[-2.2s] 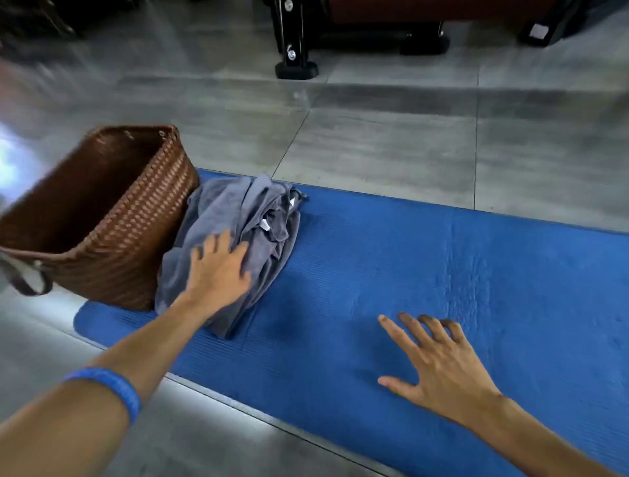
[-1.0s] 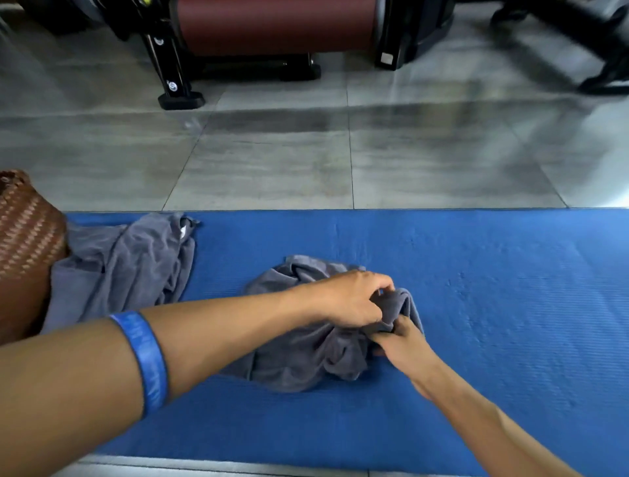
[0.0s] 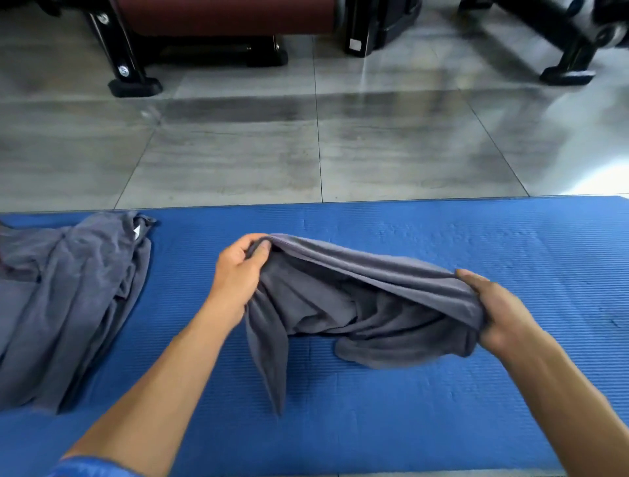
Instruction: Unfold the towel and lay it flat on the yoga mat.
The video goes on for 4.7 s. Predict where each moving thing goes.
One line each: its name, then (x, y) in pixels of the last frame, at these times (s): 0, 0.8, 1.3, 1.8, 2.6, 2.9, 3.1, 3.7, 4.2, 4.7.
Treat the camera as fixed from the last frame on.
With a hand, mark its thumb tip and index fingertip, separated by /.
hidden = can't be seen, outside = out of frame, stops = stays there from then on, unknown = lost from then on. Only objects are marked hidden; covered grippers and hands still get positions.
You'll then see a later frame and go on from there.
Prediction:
gray towel with white logo: (359, 300) (327, 299) (338, 276) (322, 308) (346, 306) (341, 307) (335, 321) (322, 306) (330, 326) (327, 143)
left hand: (268, 241)/(275, 240) (279, 242)/(266, 243) (156, 220)/(177, 221) (199, 227)/(204, 226) (332, 336)/(342, 290) (329, 268)/(311, 240) (324, 273)/(316, 264) (215, 237)/(199, 249) (184, 304)/(185, 297) (149, 102)/(163, 98)
right hand: (450, 273)/(442, 270) (445, 305)/(434, 312) (485, 259)/(477, 260) (462, 296)/(454, 296) (379, 234)/(380, 257) (388, 225)/(393, 253) (413, 224)/(405, 250) (475, 253)/(476, 268) (469, 280)/(473, 289) (524, 123)/(506, 129)

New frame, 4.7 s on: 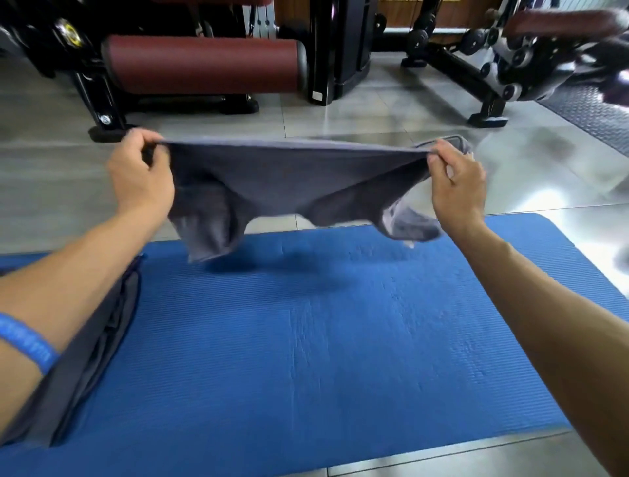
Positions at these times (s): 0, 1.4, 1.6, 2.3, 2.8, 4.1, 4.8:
gray towel with white logo: (300, 182) (344, 330) (340, 326) (348, 316) (356, 317) stops
left hand: (163, 156)/(173, 153) (299, 397)/(299, 403) (329, 380)/(339, 376) (357, 375)/(369, 348) (373, 357)/(379, 328) (387, 354)/(407, 305) (393, 347)/(412, 295)
right hand: (433, 165)/(424, 169) (465, 377)/(463, 371) (465, 368)/(459, 361) (504, 365)/(508, 367) (480, 357)/(484, 339) (442, 310)/(447, 294) (461, 257)/(478, 248)

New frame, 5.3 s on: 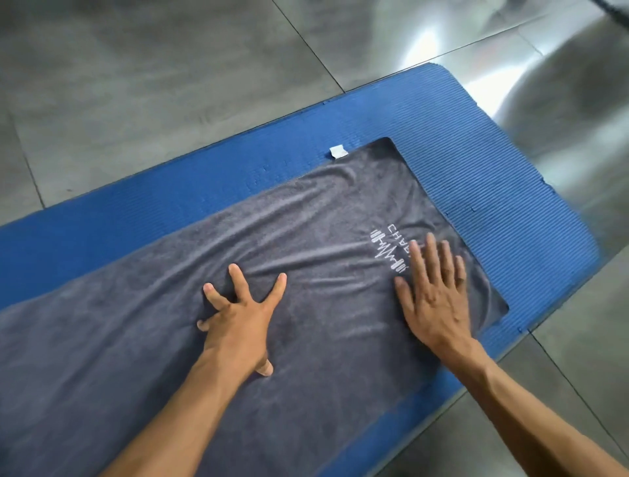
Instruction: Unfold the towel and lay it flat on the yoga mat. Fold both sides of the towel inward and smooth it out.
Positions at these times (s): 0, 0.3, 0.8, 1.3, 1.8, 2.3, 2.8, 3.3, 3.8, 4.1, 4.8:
gray towel with white logo: (197, 344) (203, 339) (209, 341) (245, 383) (217, 396) (179, 416) (166, 428) (132, 462) (141, 462) (145, 468) (158, 440)
left hand: (270, 365)/(282, 270) (268, 368)/(278, 274) outside/(272, 425) outside outside outside outside outside outside outside outside
right hand: (402, 277)/(416, 246) (380, 321)/(398, 282) (443, 325)/(454, 294) outside outside outside outside outside outside outside outside

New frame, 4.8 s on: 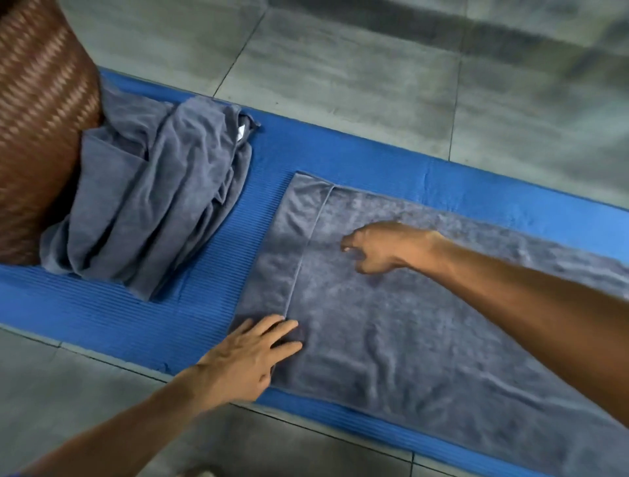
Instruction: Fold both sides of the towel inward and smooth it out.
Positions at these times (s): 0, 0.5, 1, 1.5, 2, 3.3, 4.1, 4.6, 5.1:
gray towel with white logo: (482, 334) (491, 342) (491, 342) (491, 342) (480, 324) (484, 307) (470, 302) (476, 312) (460, 311)
left hand: (259, 388)/(290, 353) (315, 350)/(334, 330) (426, 377)/(460, 360) (497, 379)/(538, 371) (556, 399)/(569, 369) (581, 375)/(611, 311) (573, 376)/(602, 309) (572, 374)/(600, 308) (575, 371)/(599, 318)
right hand: (357, 261)/(340, 242) (436, 397)/(430, 352) (511, 434)/(513, 398) (545, 432)/(546, 403) outside outside outside outside outside

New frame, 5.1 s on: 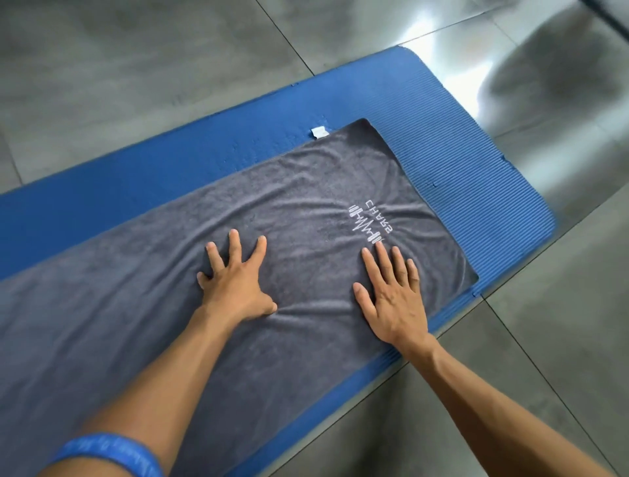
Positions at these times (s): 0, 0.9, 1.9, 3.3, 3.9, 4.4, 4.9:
gray towel with white logo: (172, 325) (167, 346) (208, 334) (208, 334) (209, 344) (201, 338) (191, 348)
left hand: (272, 301)/(260, 237) (266, 426)/(268, 381) outside outside outside outside outside
right hand: (359, 283)/(368, 250) (385, 325)/(387, 289) outside outside outside outside outside

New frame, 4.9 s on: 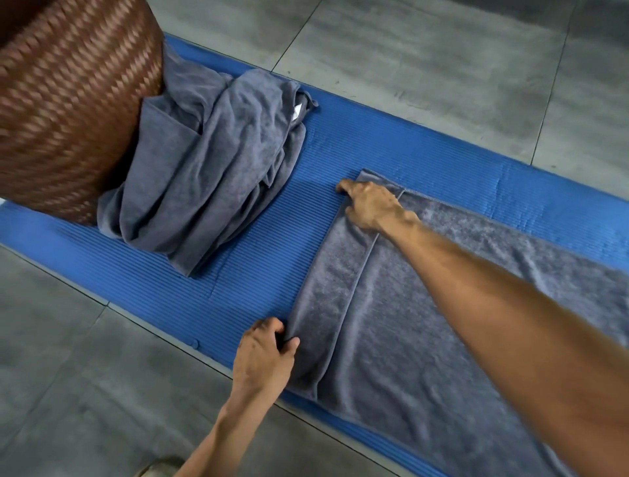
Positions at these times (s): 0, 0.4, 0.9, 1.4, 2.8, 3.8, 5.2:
gray towel with white logo: (531, 379) (531, 387) (528, 383) (536, 384) (519, 378) (540, 395) (552, 396)
left hand: (298, 333)/(285, 327) (300, 337)/(289, 341) (299, 343)/(301, 327) (311, 358)/(322, 351) (296, 326)/(282, 307) (369, 391)/(370, 380) (313, 447)/(355, 405)
right hand: (354, 208)/(340, 195) (363, 195)/(353, 193) (360, 201)/(355, 204) (403, 203)/(373, 195) (365, 182)/(361, 165) (433, 184)/(433, 179) (416, 191)/(410, 185)

